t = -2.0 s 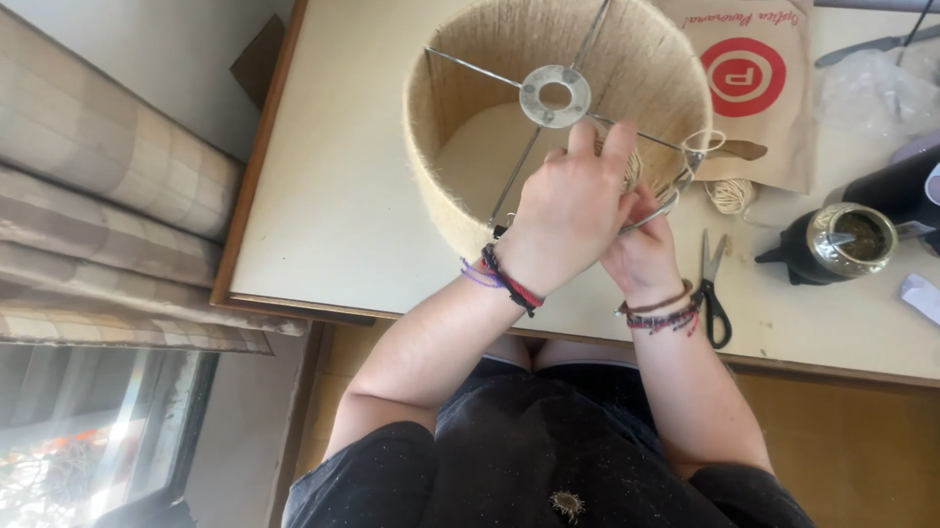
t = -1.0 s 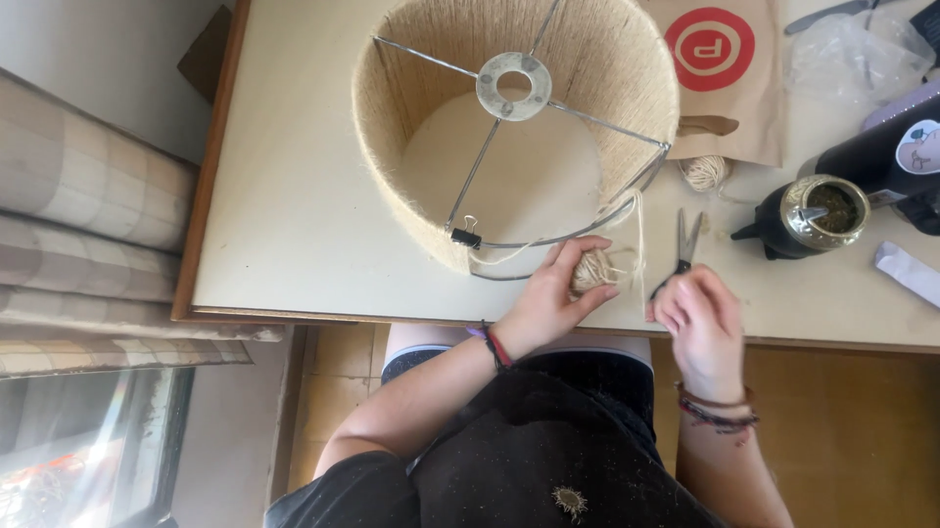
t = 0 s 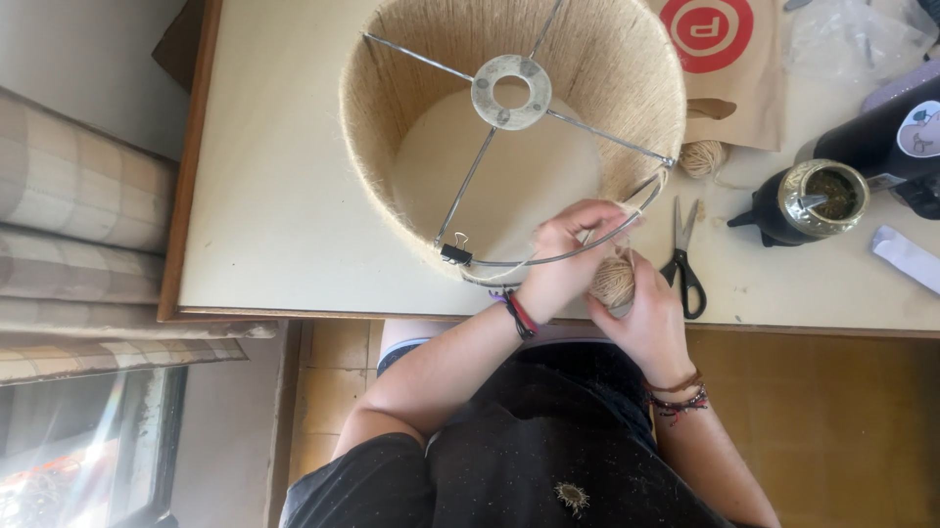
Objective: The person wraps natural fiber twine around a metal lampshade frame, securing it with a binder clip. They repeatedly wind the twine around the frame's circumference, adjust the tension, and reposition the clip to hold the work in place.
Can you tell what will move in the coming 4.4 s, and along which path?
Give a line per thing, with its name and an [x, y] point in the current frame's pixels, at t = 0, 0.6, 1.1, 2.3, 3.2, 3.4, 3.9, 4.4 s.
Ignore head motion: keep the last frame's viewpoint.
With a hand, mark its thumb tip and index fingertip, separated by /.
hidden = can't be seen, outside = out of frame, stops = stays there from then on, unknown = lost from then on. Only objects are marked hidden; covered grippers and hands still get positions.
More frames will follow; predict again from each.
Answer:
large ball of natural twine: [614, 282] [588, 270] [559, 274] [575, 272] [618, 230] [632, 221] [645, 283] [725, 286]
left hand: [632, 218]/[633, 216] [540, 169]/[534, 166] [569, 193]/[566, 181] [556, 215]/[550, 206] [514, 197]/[514, 206] [501, 187]/[499, 202] [588, 269]/[578, 196] [533, 213]/[544, 213]
right hand: [587, 298]/[626, 252] [572, 290]/[586, 241] [554, 308]/[546, 246] [567, 295]/[572, 239] [618, 252]/[618, 182] [628, 230]/[641, 176] [657, 308]/[639, 269] [751, 308]/[724, 266]

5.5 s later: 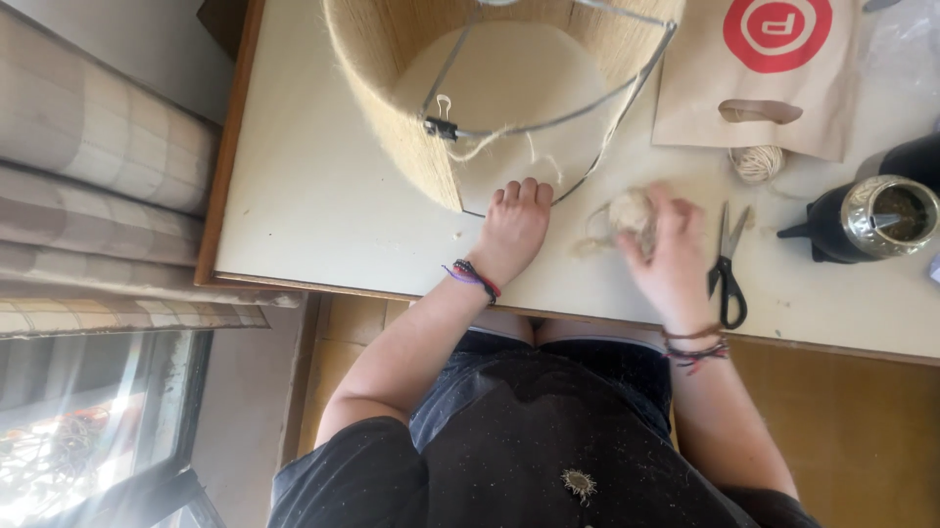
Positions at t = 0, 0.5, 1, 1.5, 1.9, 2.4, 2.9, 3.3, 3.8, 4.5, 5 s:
twine-wrapped metal lampshade frame: [502, 62] [508, 51] [534, 63] [515, 75] [515, 75] [515, 75] [515, 75] [521, 80] [508, 45] [535, 57] [513, 75]
large ball of natural twine: [632, 216] [495, 117] [488, 108] [528, 104] [575, 107] [653, 288] [735, 242] [586, 259] [562, 189] [530, 92] hidden
left hand: [534, 206]/[539, 205] [544, 215]/[548, 212] [532, 243]/[539, 237] [540, 199]/[536, 171] [571, 134]/[577, 83] [650, 326]/[652, 244] [569, 279]/[589, 273] [518, 240]/[520, 235] [539, 201]/[549, 200] [522, 232]/[522, 233] [524, 201]/[551, 196]
right hand: [622, 232]/[656, 187] [556, 223]/[578, 175] [506, 122]/[524, 74] [503, 146]/[514, 95] [573, 184]/[586, 131] [626, 319]/[651, 225] [703, 234]/[744, 214] [570, 271]/[605, 218] [541, 221]/[544, 176] [556, 164]/[560, 119] [541, 134]/[534, 120]

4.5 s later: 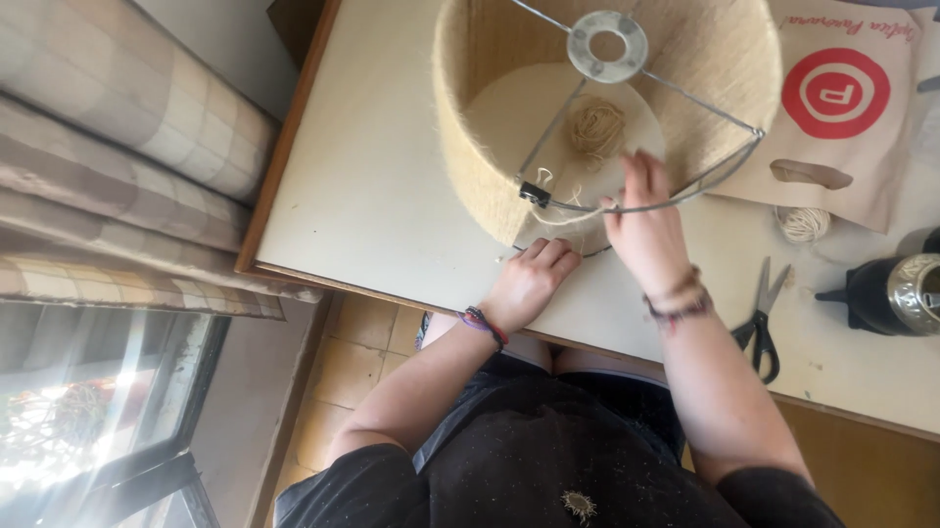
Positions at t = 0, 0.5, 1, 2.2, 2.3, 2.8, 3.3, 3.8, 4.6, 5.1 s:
twine-wrapped metal lampshade frame: [605, 95] [606, 122] stops
large ball of natural twine: [595, 128] hidden hidden [686, 316] [702, 305] [725, 255] [725, 255] [729, 252] [689, 300] [680, 318]
left hand: [569, 261]/[567, 263] [614, 241]/[638, 240] [559, 180]/[616, 154] [625, 353]/[609, 315] [648, 346]/[625, 341] [655, 281]/[653, 290] [581, 279]/[588, 296] [663, 309]/[705, 256] [687, 344]/[702, 263] [660, 335]/[703, 286]
right hand: [610, 200]/[621, 158] [597, 169]/[592, 154] [585, 175]/[591, 136] [659, 334]/[688, 292] [674, 323]/[710, 276] [734, 285]/[760, 218] [748, 278]/[744, 260] [702, 279]/[730, 248] [708, 308]/[710, 305] [697, 316]/[707, 314]

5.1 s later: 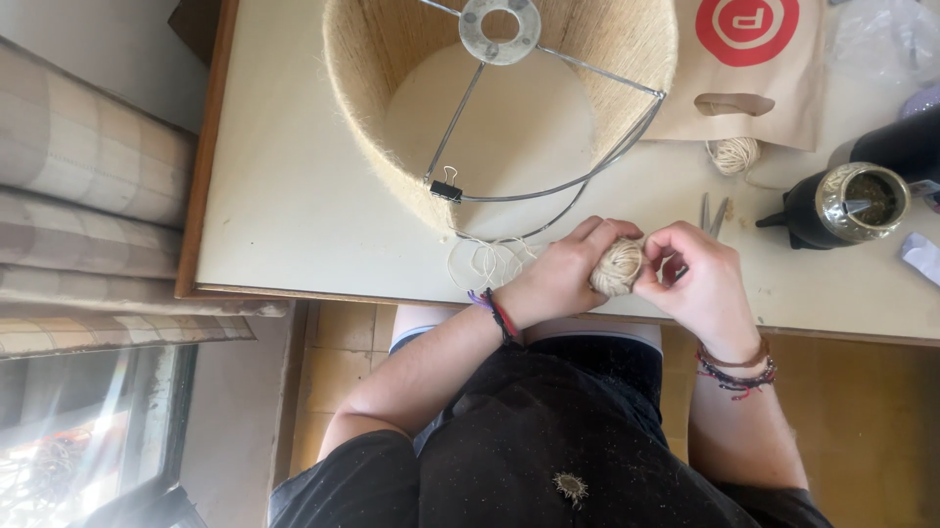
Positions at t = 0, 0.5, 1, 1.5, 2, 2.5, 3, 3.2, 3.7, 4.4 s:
twine-wrapped metal lampshade frame: [499, 85] [499, 85] [499, 85] [499, 85] [499, 85] [499, 85] [499, 85] [499, 85] [499, 52] [512, 42]
large ball of natural twine: [617, 265] [733, 217] [651, 240] [707, 221] [702, 170] [693, 226] [705, 157] [687, 156] stops
black binder clip: [446, 191] [446, 191] [446, 191] [446, 191] [446, 191] [446, 191] [446, 191] [446, 191] [446, 191] [575, 206]
left hand: [610, 286]/[641, 231] [483, 282]/[462, 292] [641, 299]/[639, 315] [534, 246]/[510, 277] [559, 306]/[548, 277] [576, 254]/[577, 269] [532, 307]/[534, 298] [447, 272]/[439, 252] [463, 216]/[482, 234] [485, 206]/[503, 211]
right hand: [640, 262]/[648, 258] [747, 233]/[762, 224] [678, 249]/[690, 248] [719, 233]/[733, 222] [718, 192]/[730, 183] [709, 232]/[719, 225] [730, 174]/[735, 163] [738, 172]/[733, 153] [529, 165]/[540, 157] [596, 207]/[603, 189]

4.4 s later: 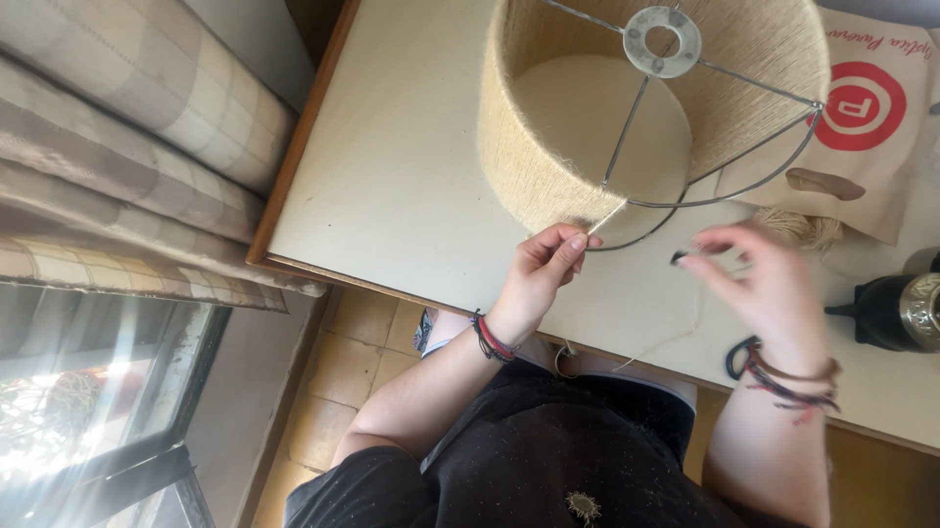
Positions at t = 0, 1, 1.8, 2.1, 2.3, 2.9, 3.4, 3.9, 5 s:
twine-wrapped metal lampshade frame: [651, 91] [647, 95] [663, 113] [671, 117] [671, 122] [683, 134] [687, 138] [684, 111] [669, 85]
left hand: [581, 238]/[595, 246] [590, 252]/[591, 257] [610, 253]/[598, 251] [578, 270]/[554, 281] [703, 186]/[682, 154] [724, 192]/[700, 165] [735, 175]/[712, 160] [619, 375]/[596, 372] [605, 258]/[602, 277]
right hand: [686, 261]/[693, 245] [613, 252]/[607, 247] [604, 262]/[627, 285] [600, 268]/[634, 284] [610, 268]/[631, 280] [800, 103]/[780, 105] [791, 223]/[812, 204] [772, 131]/[785, 89] [703, 325]/[686, 297]

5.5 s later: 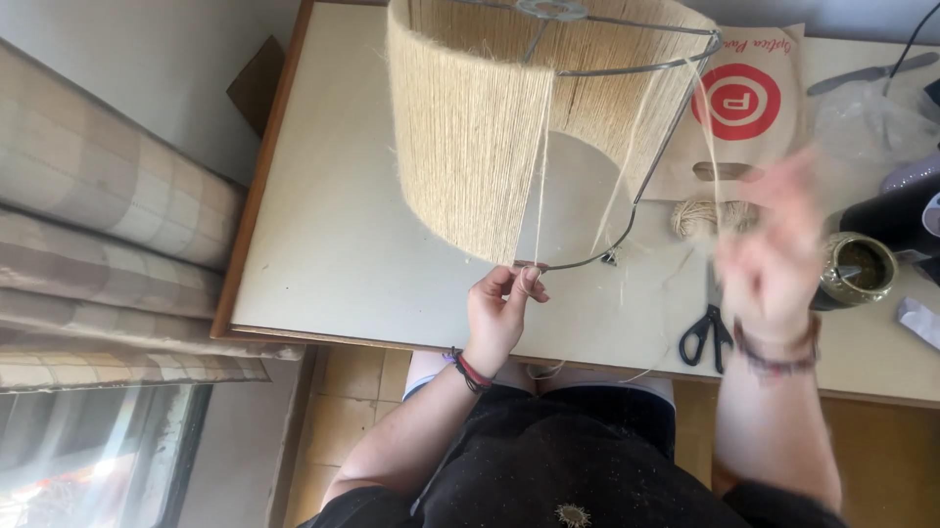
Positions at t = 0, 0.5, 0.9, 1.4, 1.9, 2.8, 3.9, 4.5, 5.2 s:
twine-wrapped metal lampshade frame: [546, 114] [550, 105] [555, 107] [555, 116] [566, 125] [574, 119] [556, 129] [563, 123] [569, 112]
left hand: [532, 269]/[537, 288] [539, 267]/[544, 280] [543, 270]/[546, 278] [553, 266]/[552, 270] [523, 261]/[523, 270] [571, 163]/[562, 115] [578, 153]/[570, 157] [527, 329]/[524, 349] [539, 267]/[544, 286]
right hand: [727, 228]/[741, 263] [677, 308]/[680, 290] [802, 172]/[822, 151] [606, 253]/[598, 235] [564, 222]/[561, 226] [542, 259]/[548, 268] [640, 183]/[657, 164] [622, 127]/[615, 95] [627, 285]/[612, 285]

